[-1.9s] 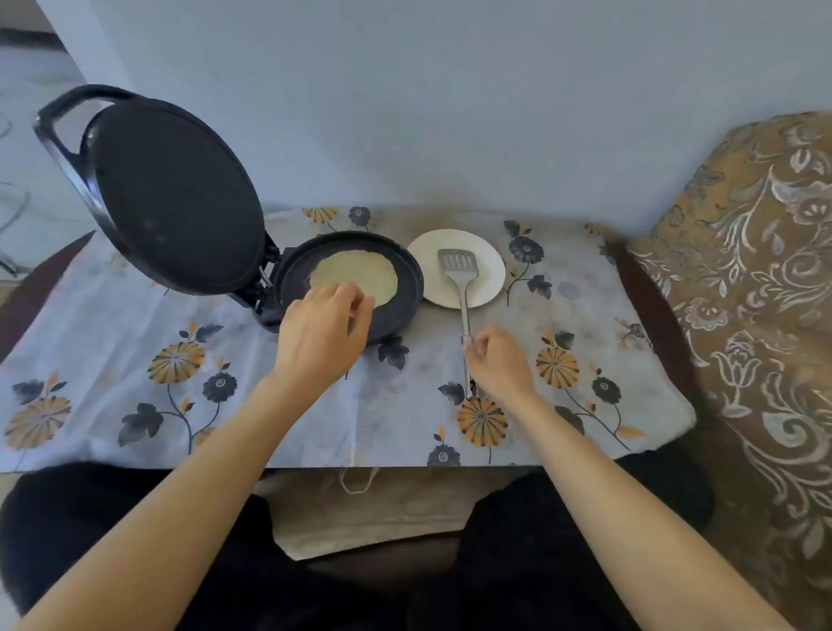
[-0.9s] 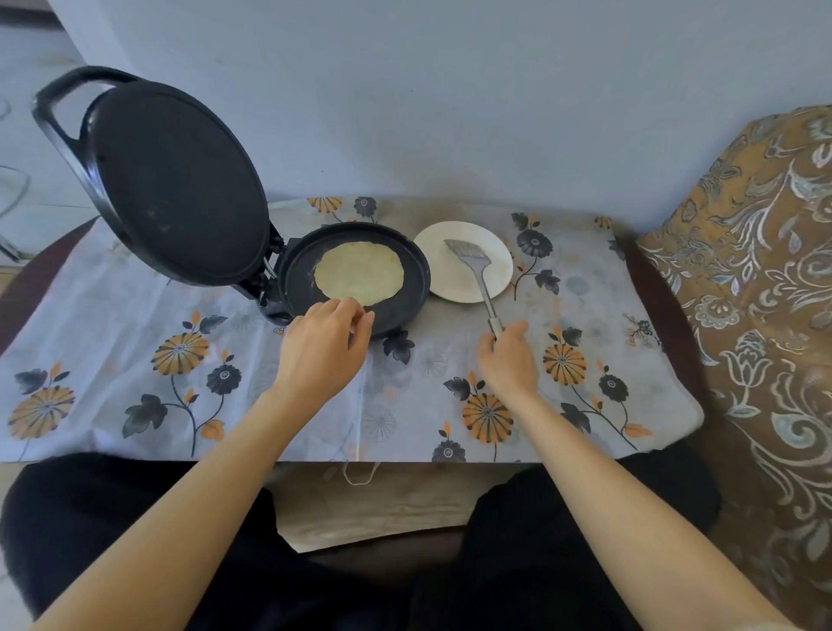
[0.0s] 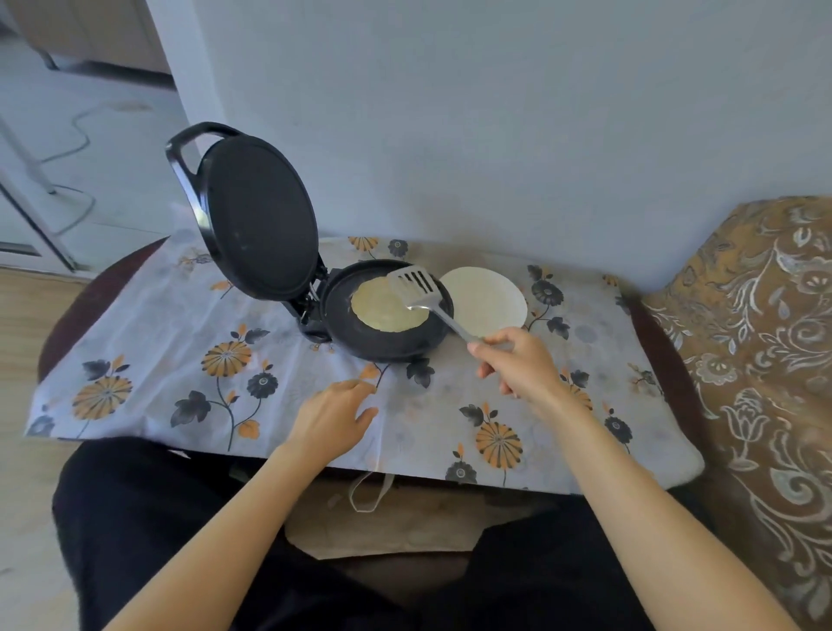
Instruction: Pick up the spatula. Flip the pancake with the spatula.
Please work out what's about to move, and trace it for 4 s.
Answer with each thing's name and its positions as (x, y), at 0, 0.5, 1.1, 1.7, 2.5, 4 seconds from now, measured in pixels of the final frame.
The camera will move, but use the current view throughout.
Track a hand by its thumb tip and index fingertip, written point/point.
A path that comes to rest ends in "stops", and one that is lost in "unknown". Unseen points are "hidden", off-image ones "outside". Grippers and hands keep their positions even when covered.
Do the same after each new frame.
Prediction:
slotted metal spatula: (443, 316) (417, 362) (456, 354) (449, 348) (435, 347) (436, 298)
round yellow pancake: (387, 304) (387, 304) (387, 304) (387, 304) (388, 298) (401, 253)
left hand: (375, 405)/(375, 382) (376, 432)/(379, 394) (377, 431)/(379, 397) (375, 429)/(376, 399) stops
right hand: (473, 340)/(481, 340) (464, 367)/(466, 374) (509, 358)/(513, 368) (480, 362)/(477, 377) (461, 374)/(456, 379) (457, 344)/(456, 332)

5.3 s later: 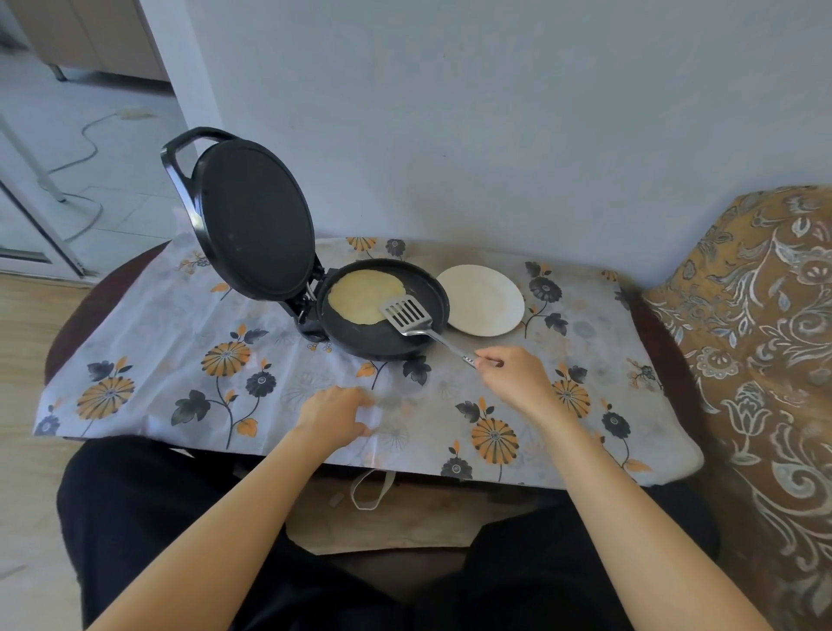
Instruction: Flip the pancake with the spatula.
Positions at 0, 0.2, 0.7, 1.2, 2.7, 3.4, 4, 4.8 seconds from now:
slotted metal spatula: (439, 340) (450, 333) (452, 337) (433, 338) (460, 309) (482, 304) (439, 323) (426, 339)
round yellow pancake: (365, 297) (365, 297) (365, 297) (365, 297) (385, 302) stops
right hand: (480, 356)/(471, 356) (487, 349)/(486, 337) (491, 339)/(488, 337) (466, 351)/(473, 371) (498, 297)/(497, 303) (533, 267)/(539, 291) (484, 347)/(482, 339) (462, 366)/(441, 383)

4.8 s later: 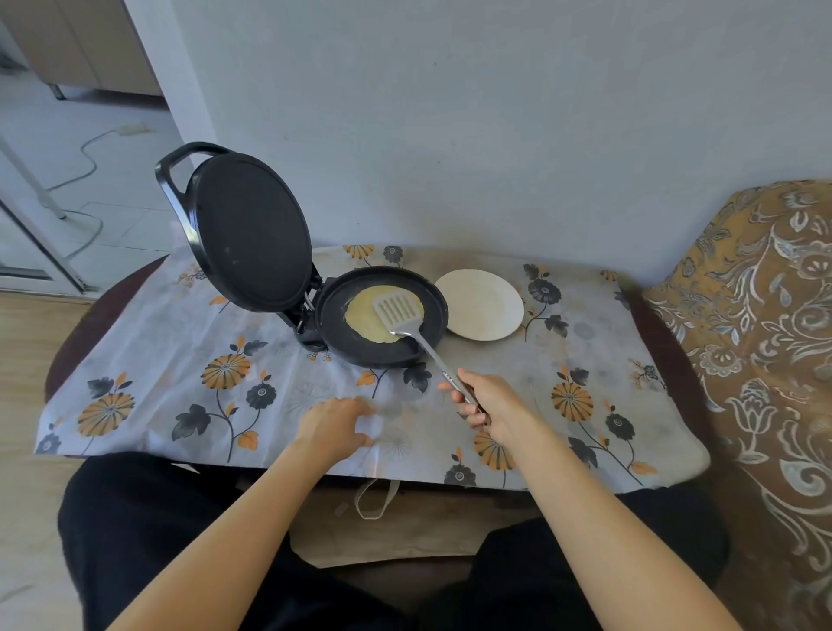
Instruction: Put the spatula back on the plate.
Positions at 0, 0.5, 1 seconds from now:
slotted metal spatula: (425, 346) (492, 319) (481, 329)
right hand: (462, 372)/(441, 390) (498, 365)/(504, 363) (483, 379)/(489, 375)

